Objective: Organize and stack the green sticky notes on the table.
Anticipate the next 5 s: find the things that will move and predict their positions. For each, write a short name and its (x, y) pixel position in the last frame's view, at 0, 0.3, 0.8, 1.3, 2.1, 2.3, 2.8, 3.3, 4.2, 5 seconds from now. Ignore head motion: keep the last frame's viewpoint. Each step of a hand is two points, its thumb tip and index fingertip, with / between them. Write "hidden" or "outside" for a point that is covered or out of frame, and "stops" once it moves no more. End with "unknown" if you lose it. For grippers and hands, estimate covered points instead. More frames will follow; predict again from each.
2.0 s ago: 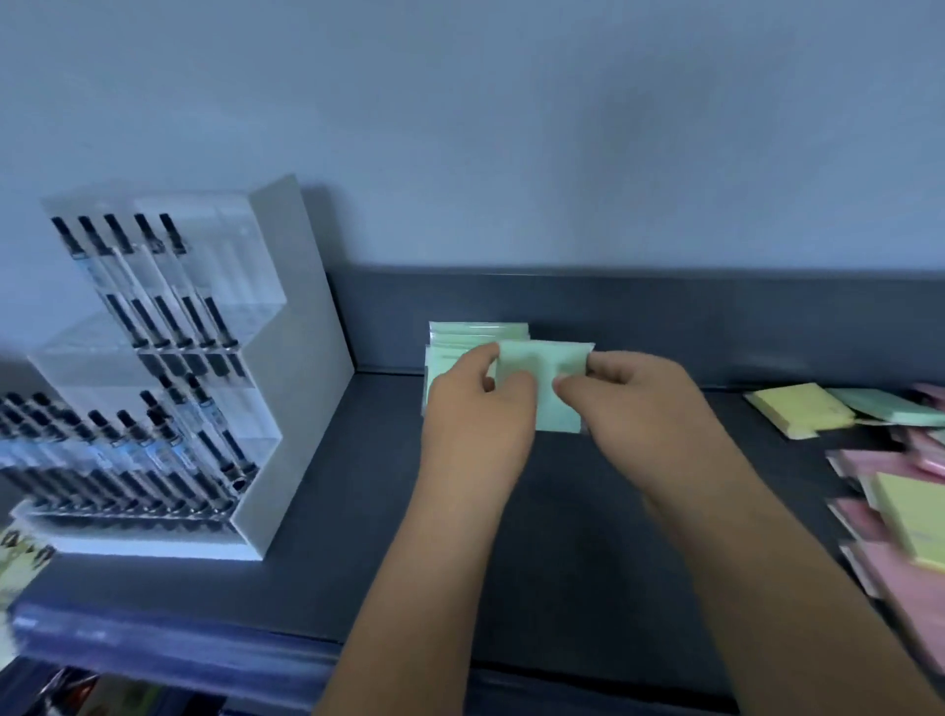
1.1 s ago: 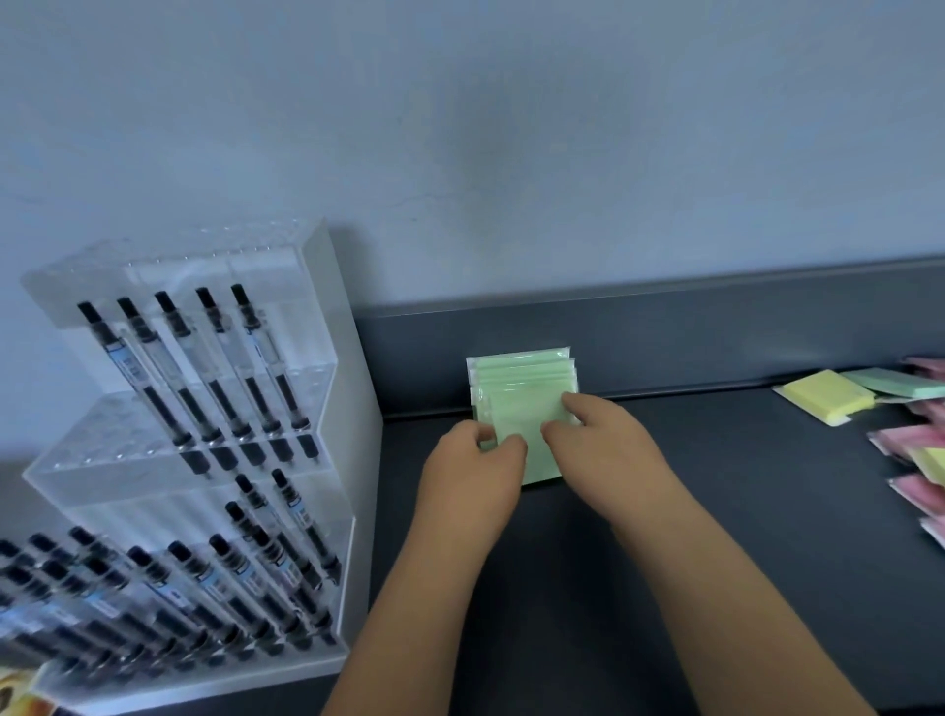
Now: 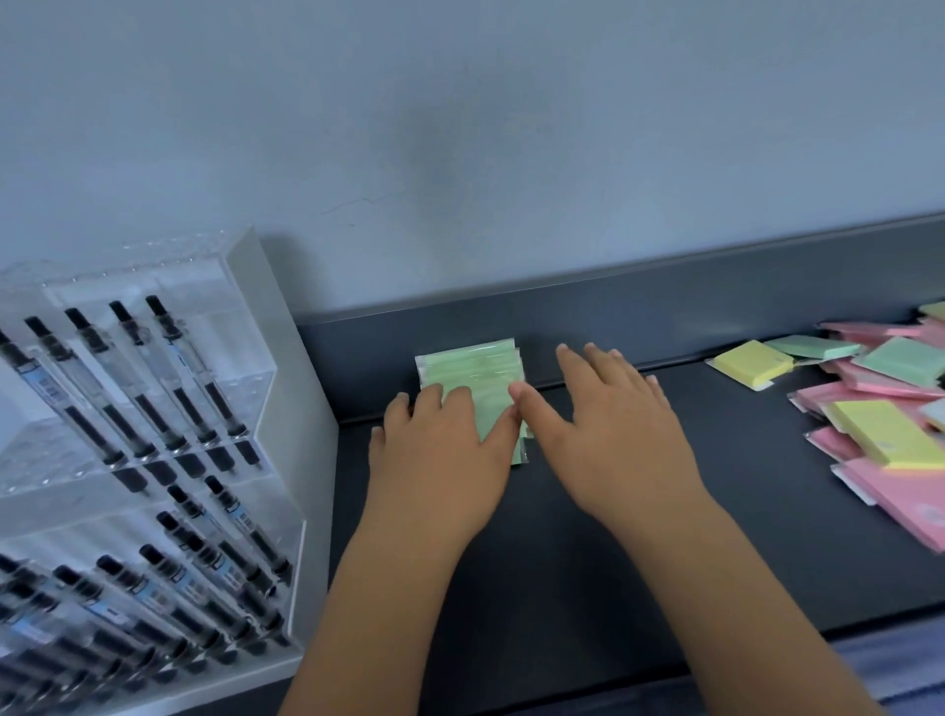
square green sticky note pack: hidden outside outside outside outside outside (833, 393) (735, 397) (489, 433) (484, 430)
left hand: (515, 400)/(473, 408) (619, 399)/(553, 414) (915, 418)/(813, 411) outside outside outside (881, 387)/(886, 343) (750, 385)/(765, 358) (446, 461)/(467, 409) (470, 410)/(449, 419)
right hand: (520, 382)/(562, 339) (653, 385)/(680, 338) outside outside outside outside outside (830, 369)/(838, 359) (530, 424)/(512, 415) (514, 383)/(550, 423)

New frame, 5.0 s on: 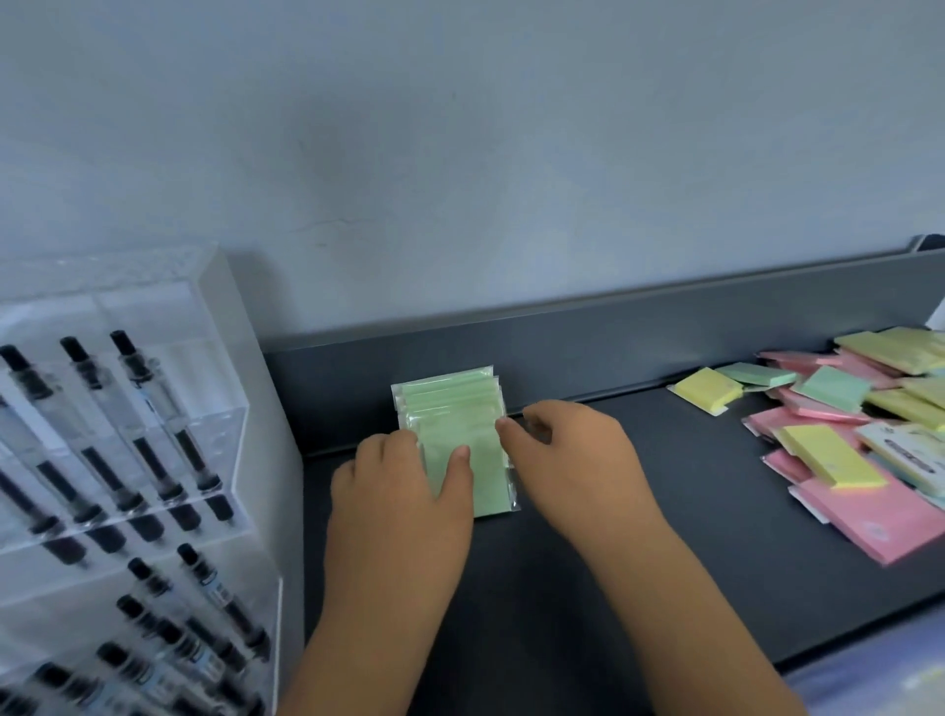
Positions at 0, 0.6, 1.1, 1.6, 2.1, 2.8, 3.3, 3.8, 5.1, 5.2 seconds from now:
square green sticky note pack: (465, 464) (441, 476) stops
small green sticky note pack: (834, 388) (834, 388) (834, 388) (834, 388) (850, 381) outside (923, 400) (771, 378) (466, 468) (467, 468)
left hand: (464, 448)/(436, 456) (656, 440)/(571, 442) (878, 438)/(787, 420) (903, 384)/(808, 388) (891, 387)/(864, 376) outside (922, 409)/(927, 394) (765, 400)/(766, 398) (426, 486)/(425, 478) (429, 486)/(425, 480)
right hand: (506, 418)/(544, 459) (683, 440)/(697, 375) (913, 435)/(886, 415) outside outside outside outside (816, 371)/(803, 365) (504, 465)/(514, 460) (505, 464)/(515, 460)

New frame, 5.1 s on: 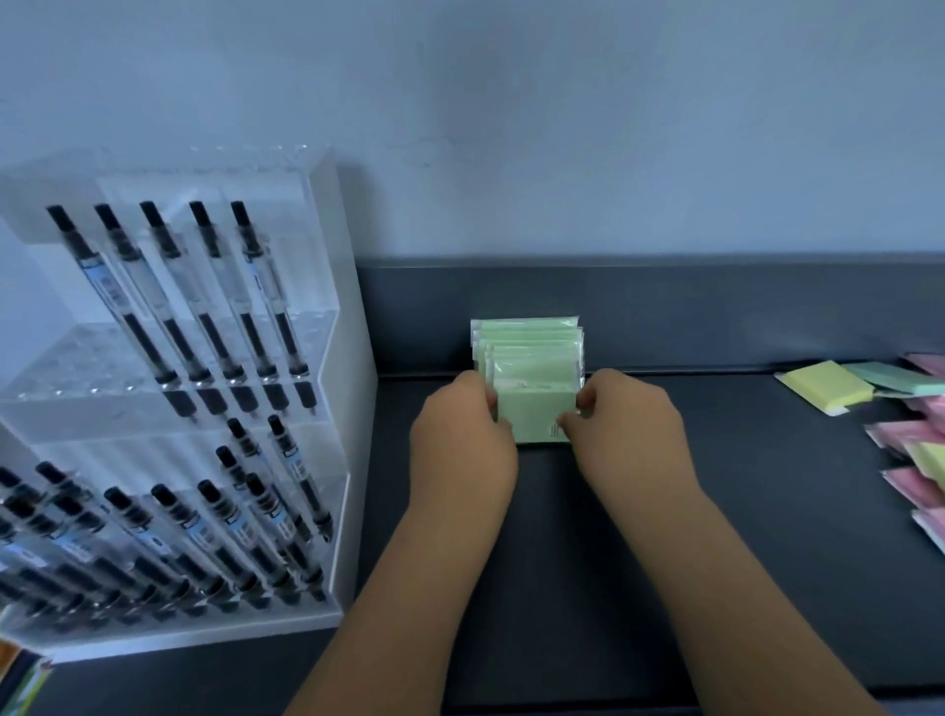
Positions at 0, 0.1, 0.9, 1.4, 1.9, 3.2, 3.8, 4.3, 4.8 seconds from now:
small green sticky note pack: (895, 378) (895, 378) (895, 378) (895, 378) (897, 375) (906, 460) (699, 449) (523, 431) (539, 428)
left hand: (492, 422)/(493, 413) (495, 423)/(492, 415) (786, 421)/(695, 398) outside/(919, 395) (921, 382)/(925, 389) (941, 462)/outside (697, 446)/(718, 438) (487, 425)/(501, 415) (526, 406)/(514, 393)
right hand: (575, 417)/(587, 414) (576, 416)/(588, 415) (801, 404)/(811, 372) outside outside outside (796, 469)/(767, 459) (555, 454)/(561, 466) (606, 444)/(620, 418)

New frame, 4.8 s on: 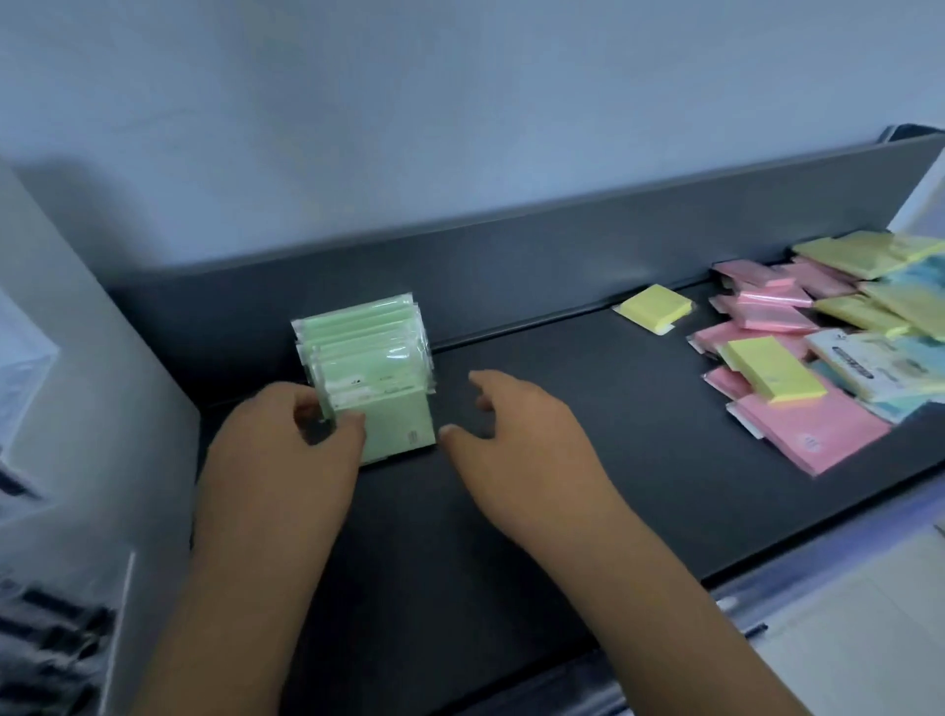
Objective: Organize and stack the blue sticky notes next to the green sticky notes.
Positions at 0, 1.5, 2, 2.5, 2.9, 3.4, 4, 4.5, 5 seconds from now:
large blue sticky note pack: outside outside outside outside (940, 307) (710, 325) (552, 303) (505, 308) (503, 316)
left hand: (356, 406)/(336, 396) outside outside outside outside (689, 317)/(725, 292) (522, 334)/(537, 299) (507, 321)/(482, 309) (503, 312)/(483, 305)
right hand: (449, 423)/(465, 390) outside outside outside outside (806, 301)/(832, 278) (613, 293)/(605, 290) (559, 301)/(562, 309) (550, 293)/(559, 312)

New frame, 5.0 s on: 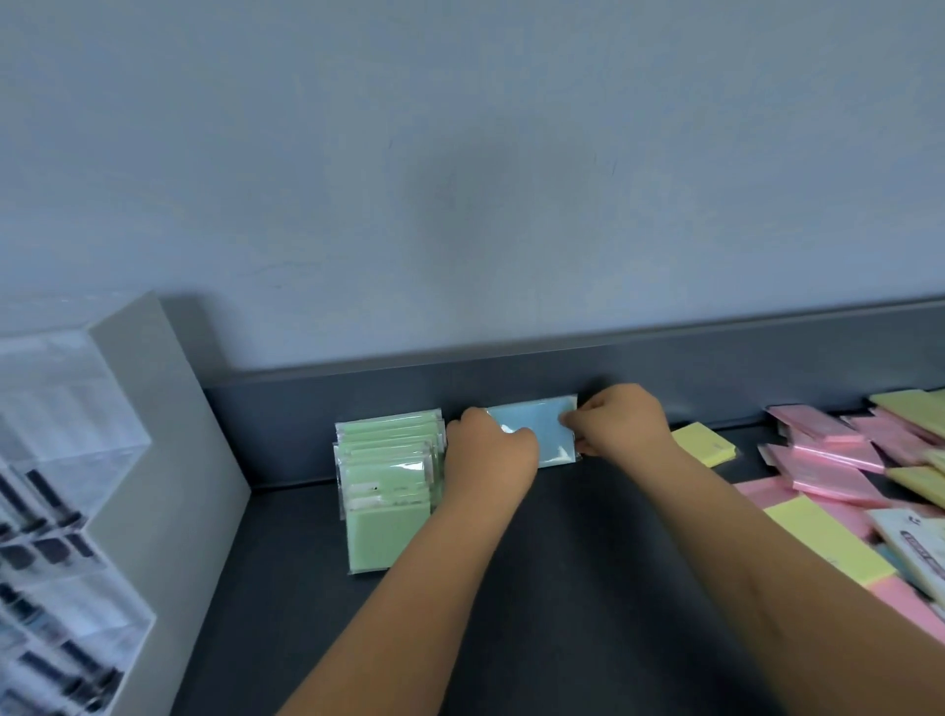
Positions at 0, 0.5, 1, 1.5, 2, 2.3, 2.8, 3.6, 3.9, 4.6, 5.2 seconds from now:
large blue sticky note pack: (532, 433) (551, 419) (526, 421) stops
large blue sticky note pack: outside outside outside outside outside outside outside outside outside (940, 474) (618, 443)
left hand: (513, 439)/(500, 427) (577, 418)/(532, 388) (712, 452)/(633, 407) (910, 453)/(799, 420) outside outside outside outside outside (877, 441)/(883, 433) (553, 425)/(560, 421)
right hand: (571, 420)/(580, 440) (585, 409)/(606, 418) (733, 448)/(748, 388) (936, 448)/(929, 397) outside outside outside outside outside outside (674, 411)/(664, 402)

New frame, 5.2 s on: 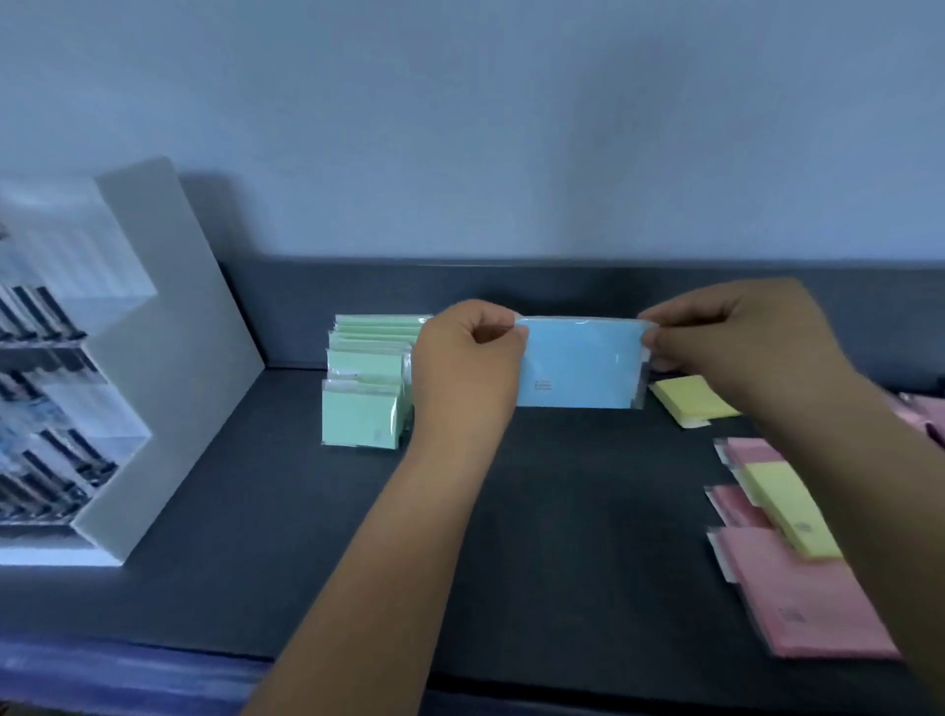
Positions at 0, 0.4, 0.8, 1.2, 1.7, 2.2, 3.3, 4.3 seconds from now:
large blue sticky note pack: (580, 363) (526, 371) (514, 360) (527, 408) (527, 372) (527, 360) (537, 353) (537, 353)
left hand: (517, 335)/(524, 331) (463, 350)/(473, 344) (450, 342)/(459, 327) (474, 368)/(470, 349) (470, 356)/(479, 322) (489, 339)/(475, 325) (558, 337)/(524, 302) outside/(859, 473)
right hand: (654, 340)/(642, 328) (577, 351)/(577, 336) (572, 351)/(563, 337) (556, 383)/(558, 392) (569, 362)/(573, 347) (565, 340)/(568, 329) (561, 328)/(604, 293) outside

